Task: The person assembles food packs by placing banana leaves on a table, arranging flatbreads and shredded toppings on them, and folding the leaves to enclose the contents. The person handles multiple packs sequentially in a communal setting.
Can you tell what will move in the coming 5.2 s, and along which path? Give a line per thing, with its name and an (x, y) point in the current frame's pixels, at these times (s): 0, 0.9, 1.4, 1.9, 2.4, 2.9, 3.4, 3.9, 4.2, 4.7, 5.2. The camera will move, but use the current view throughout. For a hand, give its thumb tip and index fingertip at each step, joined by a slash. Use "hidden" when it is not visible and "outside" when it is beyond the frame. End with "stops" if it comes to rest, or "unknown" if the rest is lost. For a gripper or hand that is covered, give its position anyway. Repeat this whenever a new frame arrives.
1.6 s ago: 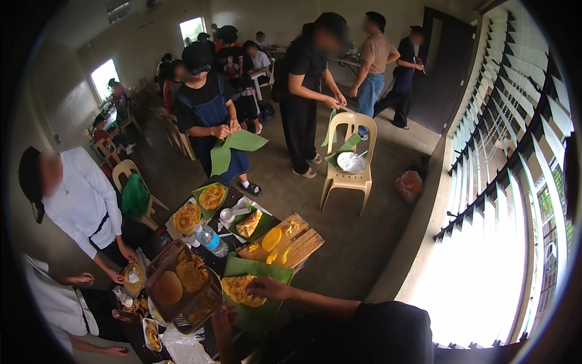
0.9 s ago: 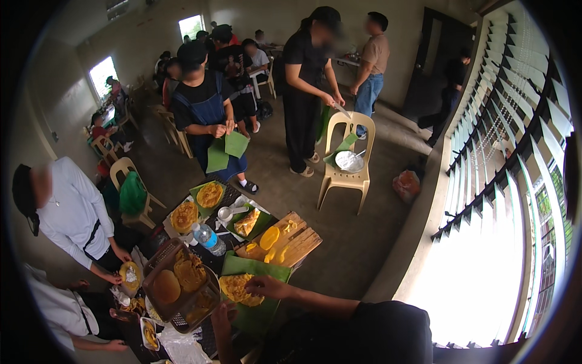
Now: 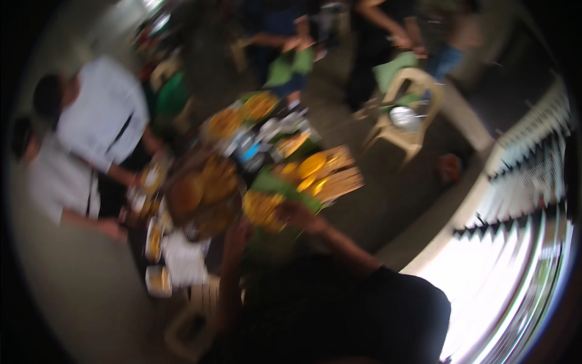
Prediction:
left hand: (246, 232)/(245, 225) (185, 194)/(179, 192) (185, 187)/(182, 185) (173, 188)/(174, 187) (178, 214)/(176, 208) (187, 208)/(178, 203) (184, 204)/(177, 205) (180, 205)/(178, 206) (176, 198)/(174, 199) (182, 200)/(175, 191) (188, 207)/(182, 193)
right hand: (291, 210)/(280, 207) (198, 181)/(199, 171) (203, 178)/(206, 172) (192, 173)/(195, 171) (204, 205)/(200, 199) (207, 187)/(209, 180) (208, 189)/(210, 185) (200, 180)/(203, 176) (201, 180)/(205, 176) (202, 189)/(205, 184) (201, 189)/(209, 186)

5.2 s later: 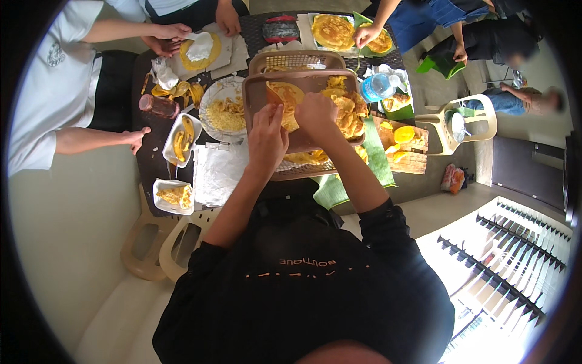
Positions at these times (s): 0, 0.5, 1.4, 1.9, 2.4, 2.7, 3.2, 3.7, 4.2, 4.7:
left hand: (282, 127)/(282, 107) (283, 127)/(283, 107) (279, 125)/(278, 107) (284, 125)/(284, 106) (281, 123)/(284, 108) (276, 120)/(275, 105) (252, 120)/(247, 111) (279, 123)/(277, 114) (299, 115)/(298, 109) (299, 119)/(298, 112)
right hand: (302, 108)/(310, 107) (299, 109)/(305, 99) (285, 113)/(283, 104) (290, 109)/(290, 103) (289, 109)/(292, 103) (295, 113)/(299, 106) (311, 120)/(314, 114) (326, 136)/(329, 129) (337, 146)/(341, 140) (351, 154)/(354, 148)

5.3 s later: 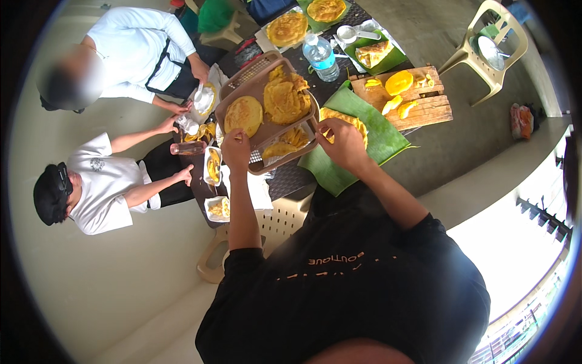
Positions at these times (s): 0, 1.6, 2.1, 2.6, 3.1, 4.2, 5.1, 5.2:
left hand: (244, 133)/(241, 130) (235, 123)/(232, 118) (224, 121)/(223, 117) (229, 118)/(227, 118) (231, 118)/(229, 119) (223, 60)/(238, 55) (228, 79)/(250, 70) (222, 90)/(240, 79)
right hand: (320, 134)/(322, 129) (319, 139)/(320, 132) (306, 143)/(308, 136) (309, 145)/(309, 137) (310, 149)/(307, 137) (338, 89)/(337, 82) (389, 50)/(345, 48) (369, 45)/(326, 48)

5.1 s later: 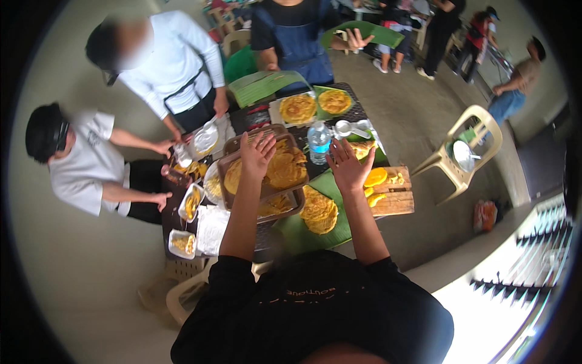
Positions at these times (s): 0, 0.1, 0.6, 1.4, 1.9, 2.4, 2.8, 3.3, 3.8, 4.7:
long rectangular banana leaf piece: (266, 86) (266, 86) (266, 86) (266, 86) (266, 86) (266, 86) (266, 86) (303, 79) (298, 110) (370, 145)
left hand: (244, 133)/(262, 133) (235, 139)/(250, 137) (247, 133)/(259, 131) (300, 118)/(306, 116) (224, 143)/(230, 139) (252, 122)/(262, 125) (256, 109)/(262, 110) (254, 97)/(257, 97) (247, 113)/(252, 107) (282, 146)/(291, 139)
right hand: (374, 148)/(342, 140) (361, 142)/(328, 136) (372, 143)/(340, 135) (408, 160)/(384, 145) (334, 124)/(308, 122) (373, 134)/(348, 126) (398, 149)/(376, 137) (353, 133)/(322, 136) (360, 125)/(325, 113) (410, 148)/(393, 133)

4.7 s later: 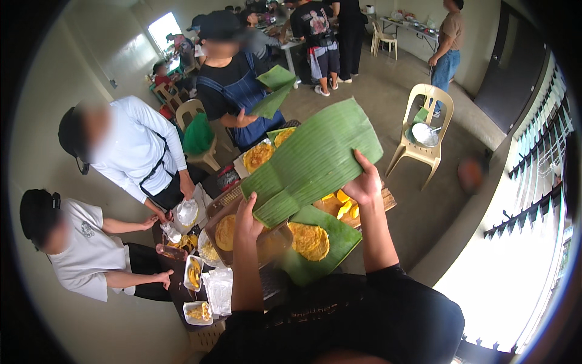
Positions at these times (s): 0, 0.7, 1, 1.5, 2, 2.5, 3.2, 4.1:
long rectangular banana leaf piece: (312, 161) (320, 154) (327, 147) (305, 169) (291, 206) (290, 209) (277, 206) (270, 225)
left hand: (253, 193)/(259, 185) (256, 190)/(256, 180) (265, 202)/(267, 192) (286, 198)/(287, 184) (276, 200)/(277, 198) (275, 206)/(275, 202) (270, 219)/(266, 211) (232, 284)/(237, 269)
right hand: (358, 151)/(339, 145) (373, 136)/(359, 130) (372, 118)/(358, 113) (319, 143)/(305, 148) (309, 210)/(303, 206) (307, 219)/(303, 216) (305, 230)/(304, 226) (265, 230)/(266, 217)

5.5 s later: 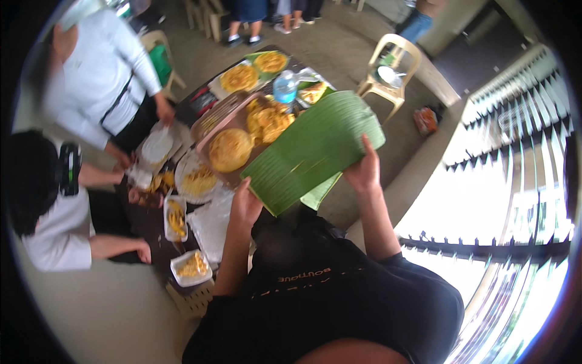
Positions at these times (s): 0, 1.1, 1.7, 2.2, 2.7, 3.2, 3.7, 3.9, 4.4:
long rectangular banana leaf piece: (312, 151) (271, 170) (324, 141) (352, 137) (348, 148) (346, 156) (300, 196) (266, 222) (220, 246)
left hand: (247, 179)/(258, 170) (231, 185)/(247, 169) (271, 169)/(286, 153) (302, 152)/(315, 139) (298, 170)/(303, 155) (305, 183)/(307, 169) (266, 275)/(254, 237) (247, 264)/(233, 255) (204, 265)/(198, 265)
right hand: (364, 135)/(347, 127) (317, 155)/(308, 151) (386, 118)/(358, 115) (394, 116)/(380, 118) (384, 131)/(376, 127) (375, 136)/(367, 130) (335, 169)/(327, 164) (304, 189)/(297, 184) (261, 226)/(255, 217)

